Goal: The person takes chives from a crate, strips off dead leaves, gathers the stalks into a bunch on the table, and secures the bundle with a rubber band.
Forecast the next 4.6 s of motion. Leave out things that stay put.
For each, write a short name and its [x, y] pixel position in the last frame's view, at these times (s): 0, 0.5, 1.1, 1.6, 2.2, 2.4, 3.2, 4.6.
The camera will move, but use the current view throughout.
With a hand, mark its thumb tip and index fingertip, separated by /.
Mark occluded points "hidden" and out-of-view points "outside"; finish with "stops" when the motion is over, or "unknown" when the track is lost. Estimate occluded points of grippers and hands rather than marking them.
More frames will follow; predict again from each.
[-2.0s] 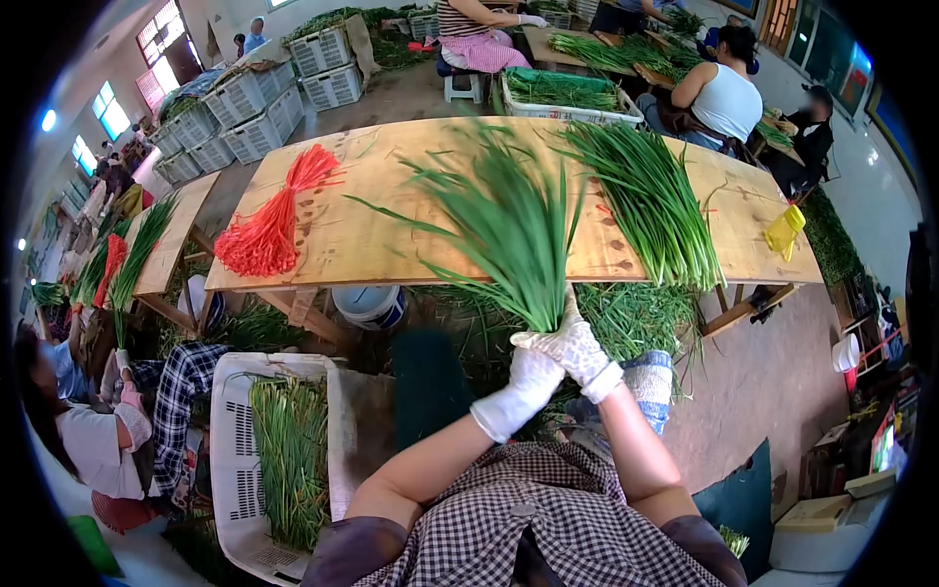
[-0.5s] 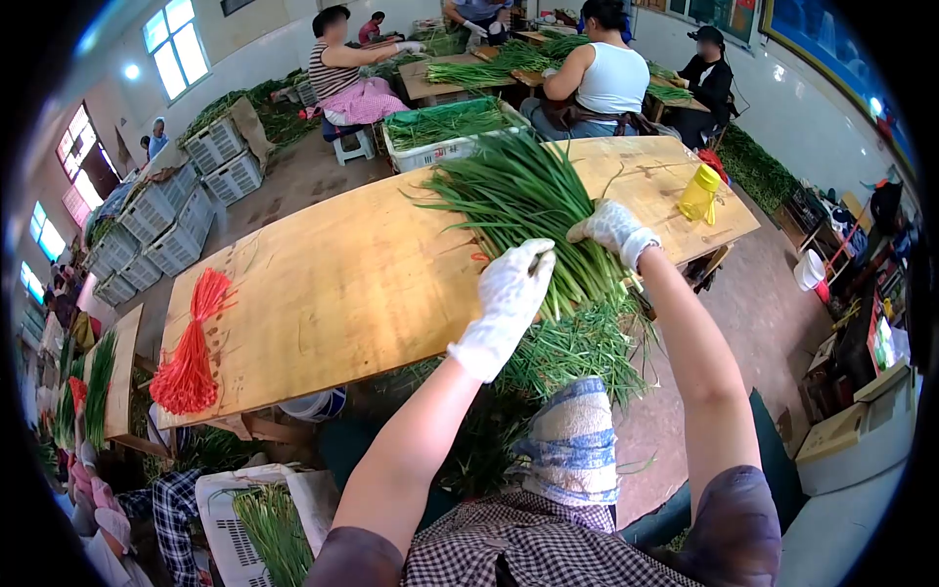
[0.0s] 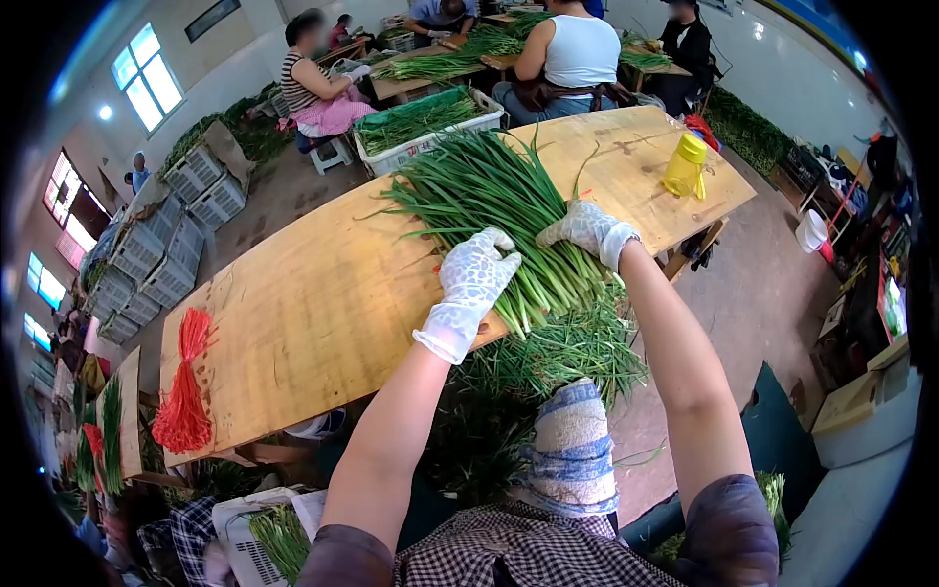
left hand: [516, 257]/[508, 249] [528, 254]/[520, 247] [477, 383]/[483, 380] [410, 457]/[416, 454] [428, 516]/[421, 505] [428, 520]/[424, 511] [369, 552]/[368, 548] [315, 557]/[293, 549]
right hand: [542, 244]/[555, 237] [545, 243]/[550, 230] [503, 251]/[550, 205] [584, 212]/[604, 211] [542, 287]/[562, 252] [469, 334]/[494, 321] [386, 384]/[374, 354] [314, 561]/[307, 549]

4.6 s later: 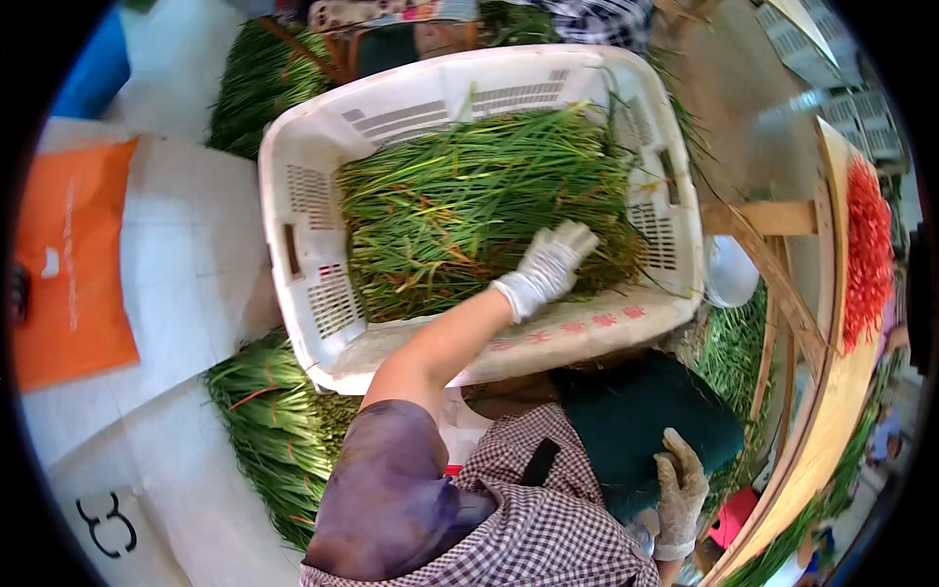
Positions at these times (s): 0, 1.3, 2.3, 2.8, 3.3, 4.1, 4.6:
bunch of chives with dead leaves: hidden hidden [562, 242] [560, 237] [551, 243] [582, 229] [571, 237]
left hand: [571, 272]/[593, 237] [577, 282]/[594, 219] [577, 257]/[580, 203] [566, 235]/[579, 199] [577, 265]/[583, 234] [597, 228]/[607, 209] [548, 223]/[559, 205]
right hand: [662, 460]/[674, 436] [655, 443]/[663, 415] [652, 379]/[651, 354] [634, 389]/[636, 361] [635, 372]/[632, 348] [617, 245]/[629, 225] [574, 292]/[591, 262]

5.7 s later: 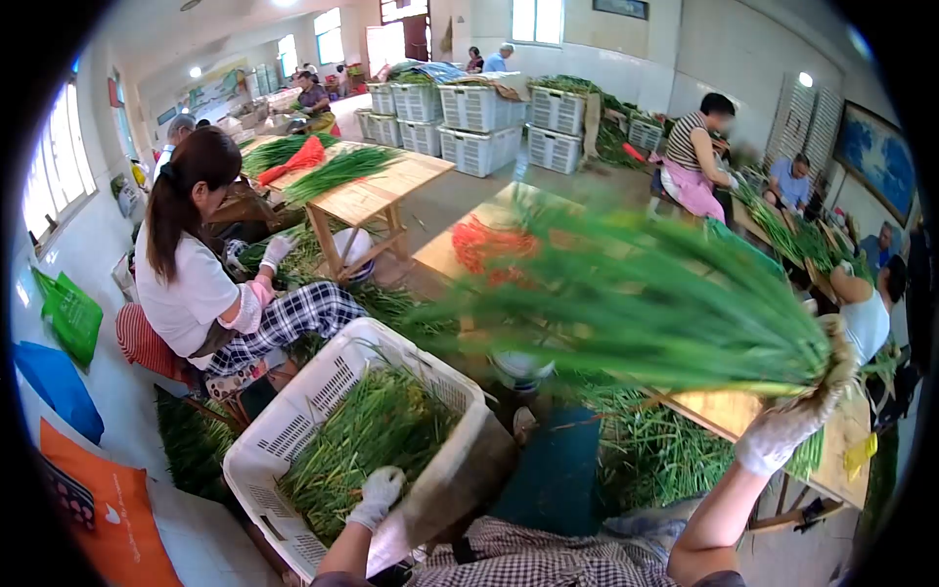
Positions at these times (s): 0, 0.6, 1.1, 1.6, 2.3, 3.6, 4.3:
bunch of chives with dead leaves: [660, 308] [698, 374] [727, 422] [812, 251] [753, 265] [787, 244] [669, 369]
left hand: [402, 474]/[400, 473] [599, 404]/[606, 389] [684, 403]/[721, 410] [833, 252]/[829, 222] [775, 255]/[772, 232] [805, 271]/[797, 232] [702, 383]/[690, 359]
right hand: [845, 375]/[843, 329] [726, 471]/[742, 460] [731, 555]/[732, 542] [823, 403]/[845, 356] [736, 321]/[793, 266] [754, 309]/[769, 281] [666, 449]/[711, 390]

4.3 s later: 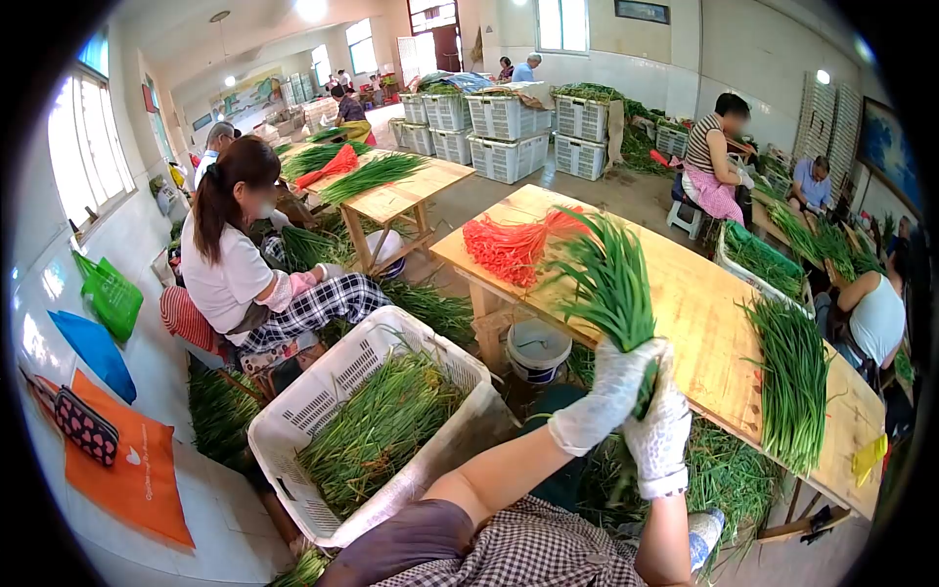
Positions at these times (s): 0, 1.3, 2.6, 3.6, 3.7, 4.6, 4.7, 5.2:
bunch of chives with dead leaves: [628, 330] [540, 390] [616, 431] [659, 421] [643, 426] [619, 426] [624, 431] [612, 414]
left hand: [660, 344]/[651, 323] [567, 390]/[570, 380] [606, 373]/[616, 364] [636, 367]/[640, 381] [607, 353]/[611, 369] [584, 377]/[579, 400] [579, 377]/[575, 398] [529, 355]/[528, 377]
right hand: [629, 408]/[670, 350] [654, 536]/[652, 520] outside [720, 465]/[724, 450] [708, 472]/[714, 453] [688, 467]/[696, 459] [701, 472]/[706, 466] [696, 476]/[704, 458]

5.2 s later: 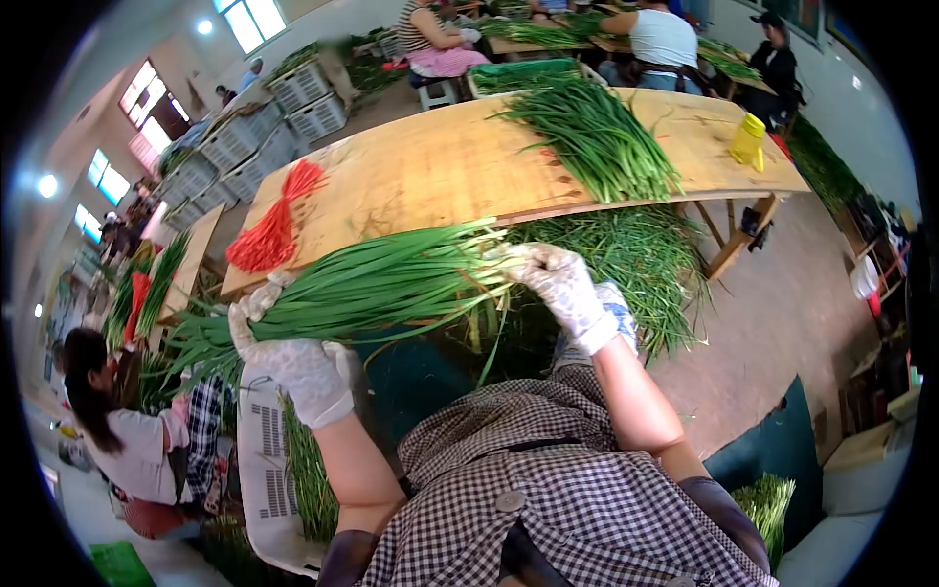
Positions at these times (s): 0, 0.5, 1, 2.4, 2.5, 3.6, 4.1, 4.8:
bunch of chives with dead leaves: [352, 291] [361, 299] [367, 280] [349, 295] [351, 297] [353, 323] [332, 302] [341, 312]
left hand: [233, 306]/[249, 321] [259, 295]/[270, 310] [274, 297]/[285, 275] [230, 316]/[246, 323] [231, 317]/[248, 324] [243, 309]/[264, 323] [233, 318]/[249, 317] [244, 322]/[259, 314]
right hand: [507, 273]/[504, 252] [495, 286]/[495, 268] [535, 259]/[520, 255] [523, 251]/[524, 238] [509, 259]/[508, 235] [492, 301]/[478, 296] [467, 299]/[495, 294] [523, 273]/[524, 260]

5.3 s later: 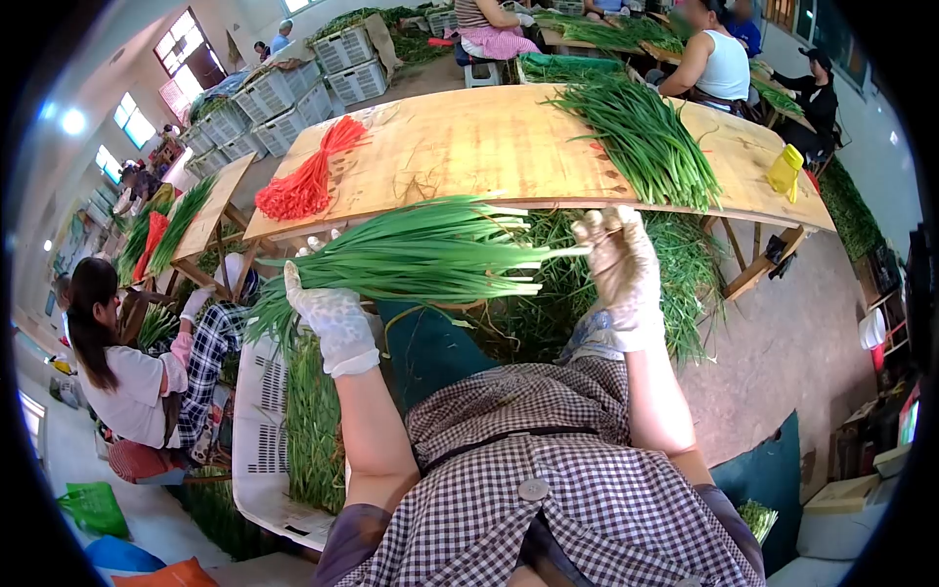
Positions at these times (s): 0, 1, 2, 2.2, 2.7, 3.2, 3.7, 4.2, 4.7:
bunch of chives with dead leaves: [393, 258] [380, 269] [372, 266] [374, 266] [382, 275] [378, 292] [371, 316] [365, 316] [351, 323]
left hand: [294, 259]/[305, 247] [263, 271]/[277, 277] [257, 269]/[271, 274] [269, 264]/[283, 270] [281, 266]/[295, 263] [258, 281]/[270, 301] [248, 281]/[264, 326] [244, 299]/[259, 331] [234, 326]/[251, 346]
right hand: [635, 215]/[616, 212] [564, 261]/[561, 238] [642, 214]/[633, 232] [523, 266]/[542, 257] [718, 212]/[710, 197] [528, 272]/[528, 267] [529, 287]/[517, 263] [539, 283]/[534, 261] [586, 267]/[591, 270]

